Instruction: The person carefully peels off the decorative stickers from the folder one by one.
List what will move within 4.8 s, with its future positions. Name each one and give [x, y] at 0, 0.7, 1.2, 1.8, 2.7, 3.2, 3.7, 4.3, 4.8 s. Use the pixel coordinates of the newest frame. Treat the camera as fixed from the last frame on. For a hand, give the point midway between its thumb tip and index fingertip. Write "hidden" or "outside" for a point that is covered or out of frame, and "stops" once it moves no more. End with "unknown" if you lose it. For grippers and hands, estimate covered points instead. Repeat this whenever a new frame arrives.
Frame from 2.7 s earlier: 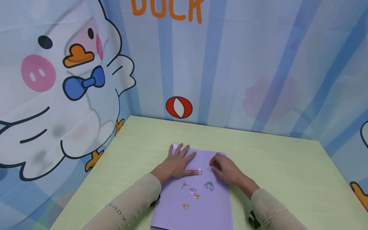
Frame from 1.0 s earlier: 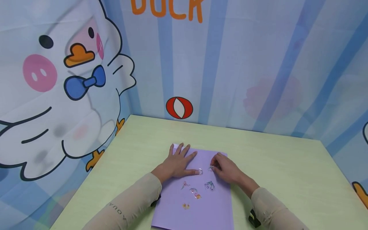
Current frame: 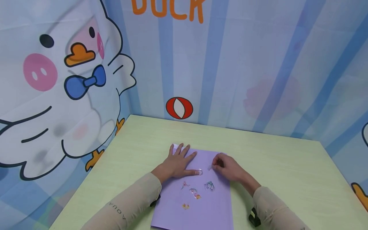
small pale green sticker: [210, 167] [211, 165] [216, 160] [228, 150] [236, 152] [237, 152] stops
right hand: [211, 161] [211, 160] [216, 155] [227, 148] [235, 150] stops

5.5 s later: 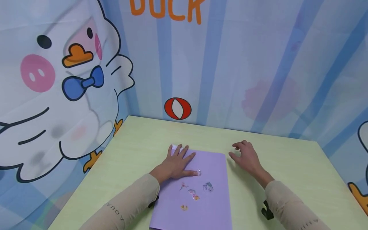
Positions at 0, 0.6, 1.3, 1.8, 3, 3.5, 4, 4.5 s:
right hand: [227, 147] [207, 160] [197, 167] stops

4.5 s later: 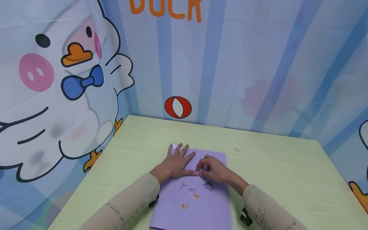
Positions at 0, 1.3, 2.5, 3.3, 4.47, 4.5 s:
ring-shaped sticker: [198, 172] [199, 170] [203, 167] [204, 165] [207, 164] [207, 164]
right hand: [196, 167] [198, 164] [202, 160] [204, 159] [207, 157] [208, 157]

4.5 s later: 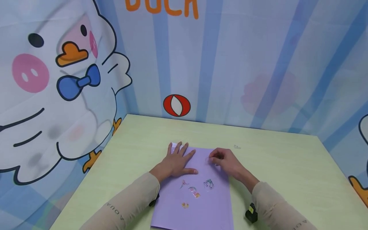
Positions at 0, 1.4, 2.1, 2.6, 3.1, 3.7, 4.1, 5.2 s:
purple folder: [194, 188] [194, 188] [194, 188] [194, 185] [194, 182] [194, 183] [194, 181] [195, 176]
ring-shaped sticker: [207, 162] [247, 147] stops
right hand: [208, 155] [245, 144] [246, 143] [248, 142] [249, 141] [248, 141] [240, 142] [208, 165]

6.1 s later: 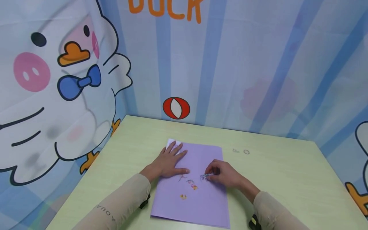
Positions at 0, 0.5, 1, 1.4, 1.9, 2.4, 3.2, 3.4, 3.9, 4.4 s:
blue-green patterned sticker: [205, 178] [209, 189] [206, 189] [209, 187] [205, 181] [209, 174] [217, 167] [225, 161] [245, 149] [256, 151]
right hand: [205, 171] [203, 175] [204, 182] [206, 180] [206, 174] [208, 168] [218, 160] [225, 156] [243, 145] [253, 148]

